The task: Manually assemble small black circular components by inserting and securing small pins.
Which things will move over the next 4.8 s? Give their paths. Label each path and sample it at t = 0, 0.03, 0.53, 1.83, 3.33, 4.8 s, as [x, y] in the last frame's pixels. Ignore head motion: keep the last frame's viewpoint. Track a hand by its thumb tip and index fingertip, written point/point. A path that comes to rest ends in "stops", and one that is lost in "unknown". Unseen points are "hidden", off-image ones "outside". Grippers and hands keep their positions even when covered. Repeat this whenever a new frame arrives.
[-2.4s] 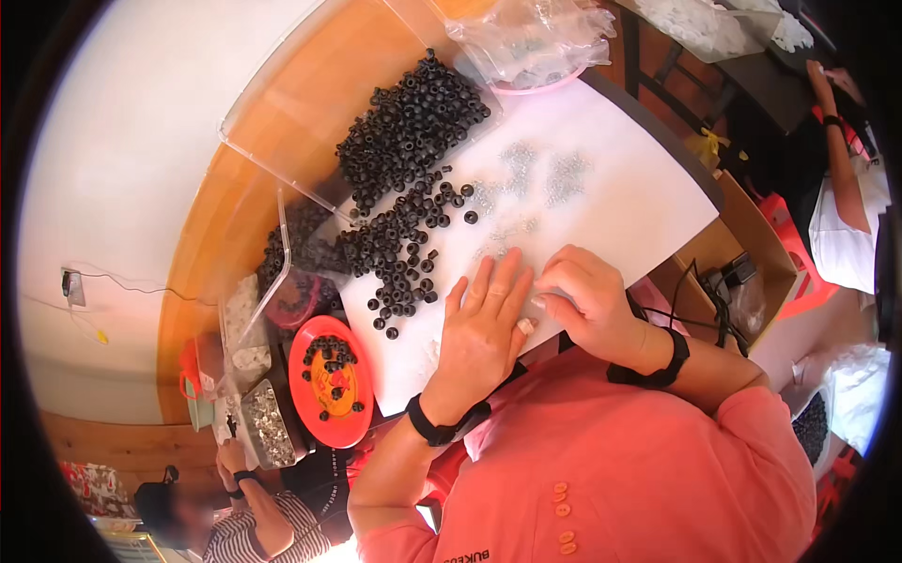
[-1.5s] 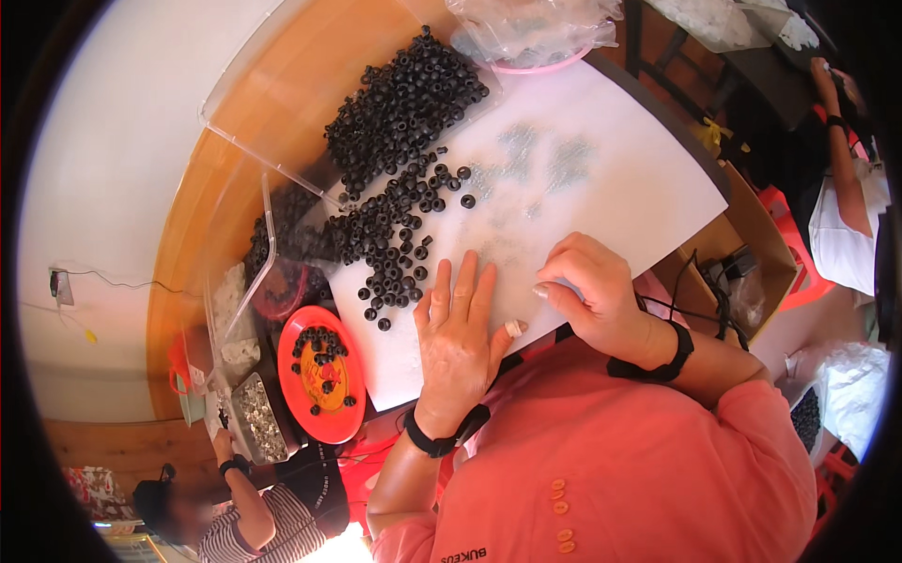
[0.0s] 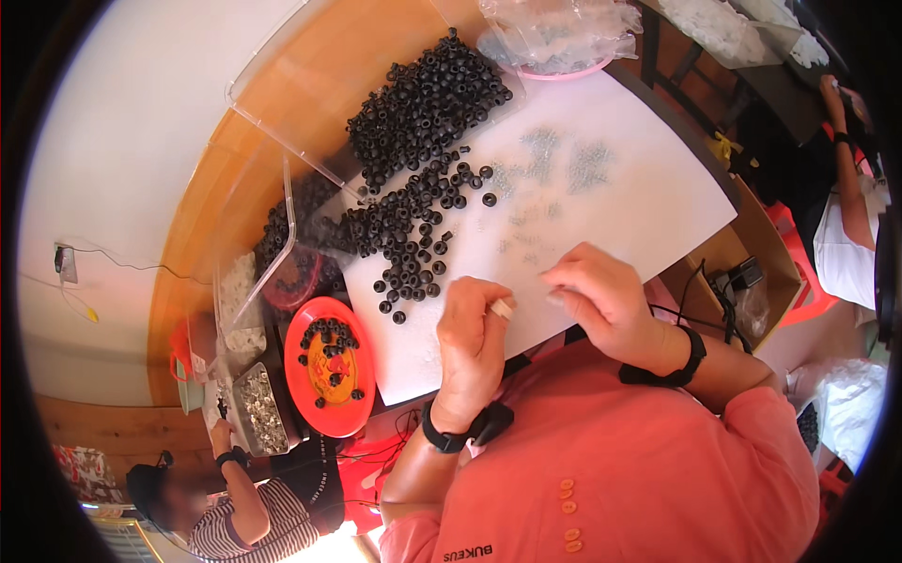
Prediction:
left hand: [495, 303]/[500, 293] [502, 308]/[506, 300] [513, 302]/[523, 300] [483, 316]/[479, 298] [496, 318]/[504, 297] [489, 322]/[493, 303]
right hand: [560, 292]/[559, 284] [556, 295]/[554, 288] [534, 303]/[531, 298] [548, 286]/[547, 279] [513, 304]/[509, 302] [544, 295]/[523, 271]

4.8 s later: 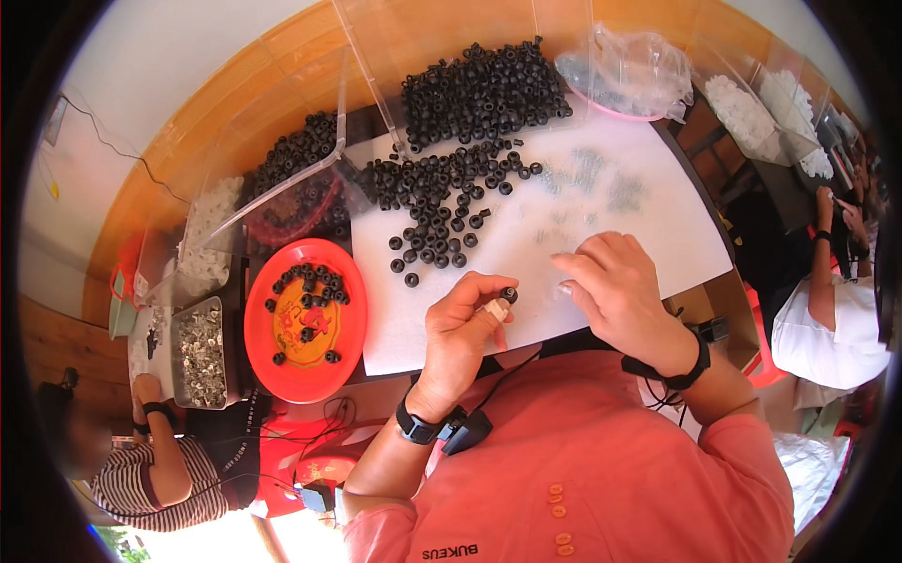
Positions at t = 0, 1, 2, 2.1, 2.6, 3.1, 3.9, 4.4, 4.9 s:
left hand: [507, 306]/[516, 289] [513, 317]/[519, 299] [512, 304]/[523, 284] [512, 301]/[522, 283] [518, 300]/[526, 284] [516, 298]/[522, 286] [512, 301]/[516, 289] [510, 294]/[517, 287] [518, 315]/[525, 324]
right hand: [569, 291]/[560, 262] [570, 279]/[565, 271] [572, 287]/[566, 278] [573, 285]/[567, 275] [538, 277]/[541, 272] [529, 288]/[533, 286] [530, 306]/[534, 297] [518, 301]/[529, 298] [514, 330]/[534, 315]

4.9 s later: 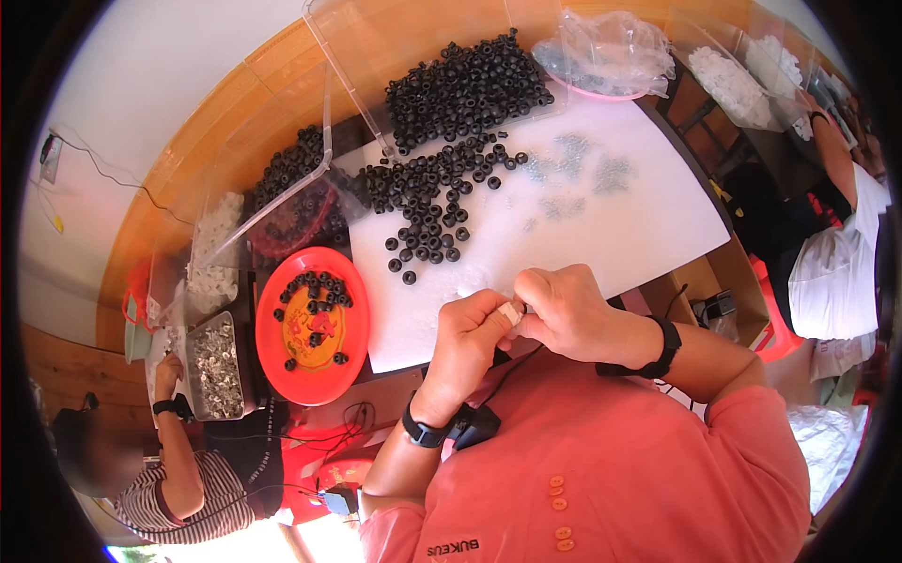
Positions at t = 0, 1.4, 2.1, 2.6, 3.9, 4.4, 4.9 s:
left hand: [513, 303]/[521, 311] [429, 305]/[433, 287] [496, 285]/[495, 265] [522, 257]/[521, 251] [527, 253]/[524, 247] stops
right hand: [512, 318]/[529, 301] [548, 235]/[543, 229] [542, 248]/[536, 241] [542, 243]/[538, 231] [535, 231]/[530, 216] stops

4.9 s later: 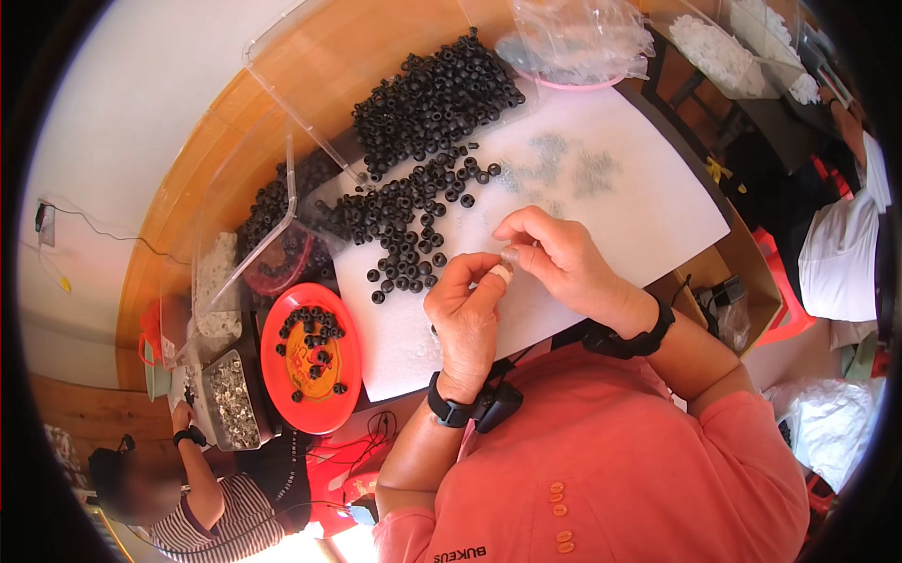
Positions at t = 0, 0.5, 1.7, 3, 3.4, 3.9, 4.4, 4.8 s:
left hand: [501, 268]/[501, 264] [496, 273]/[503, 272] [506, 282]/[504, 275] [504, 289]/[504, 278] [496, 283]/[496, 272] [439, 318]/[453, 306] [447, 340]/[439, 321] [456, 324]/[455, 305]
right hand: [519, 246]/[506, 233] [519, 265]/[498, 247] [518, 258]/[500, 239] [523, 259]/[507, 240] [512, 249]/[501, 236] [468, 315]/[453, 301] [492, 306]/[495, 296] [462, 315]/[458, 311]

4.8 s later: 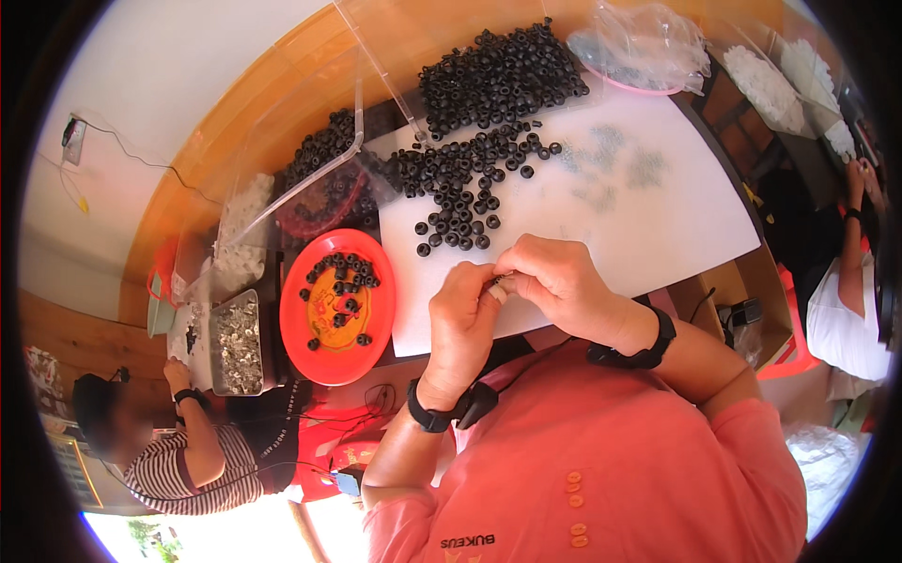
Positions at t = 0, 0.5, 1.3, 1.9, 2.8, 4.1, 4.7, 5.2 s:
black round plastic component: [493, 281] [506, 282] [518, 270] [484, 253] [496, 256] [496, 278] [522, 293] [491, 267]
left hand: [497, 290]/[500, 270] [508, 290]/[510, 272] [514, 279]/[522, 266] [485, 261]/[489, 248] [497, 266]/[496, 251] [499, 293]/[497, 272] [519, 307]/[521, 285] [493, 282]/[493, 260]
right hand: [510, 278]/[508, 273] [524, 283]/[517, 274] [487, 224]/[481, 202] [458, 180]/[447, 171] [459, 172]/[457, 156] [565, 255]/[559, 249] [552, 275]/[554, 266] [540, 276]/[542, 267]

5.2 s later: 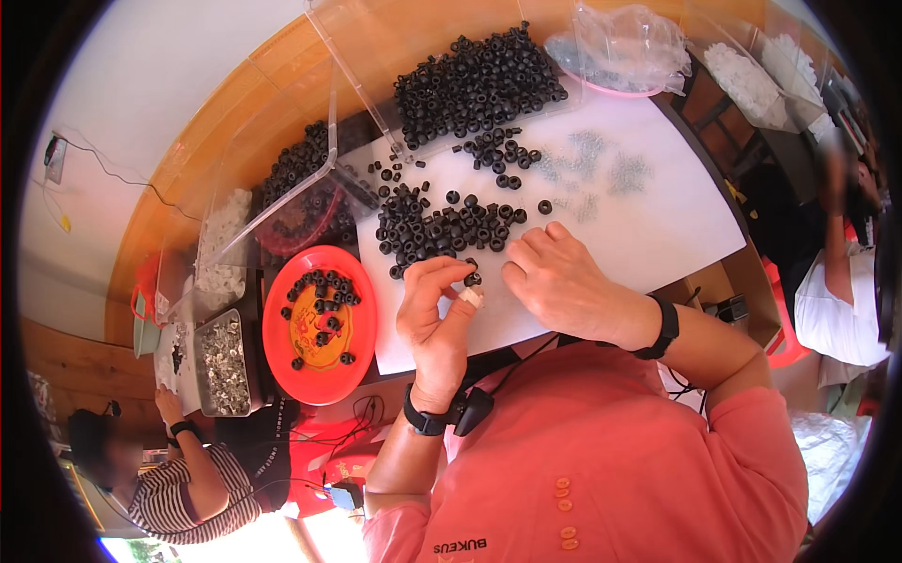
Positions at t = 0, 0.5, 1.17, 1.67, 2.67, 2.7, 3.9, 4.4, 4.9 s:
black round plastic component: [472, 280] [499, 288] [497, 283] [503, 283] [501, 285] [501, 286] [504, 291] [497, 294] [505, 305]
left hand: [475, 295]/[474, 273] [492, 295]/[497, 275] [491, 292]/[494, 272] [497, 291]/[500, 272] [497, 295]/[498, 276] [497, 295]/[498, 276] [500, 298]/[499, 280] [495, 295]/[498, 281] [500, 302]/[512, 300]
right hand: [522, 287]/[523, 277] [526, 282]/[524, 271] [520, 278]/[519, 271] [508, 271]/[505, 266] [511, 277]/[506, 270] [512, 277]/[506, 270] [515, 292]/[520, 282] [508, 308]/[514, 298] [504, 311]/[520, 302]

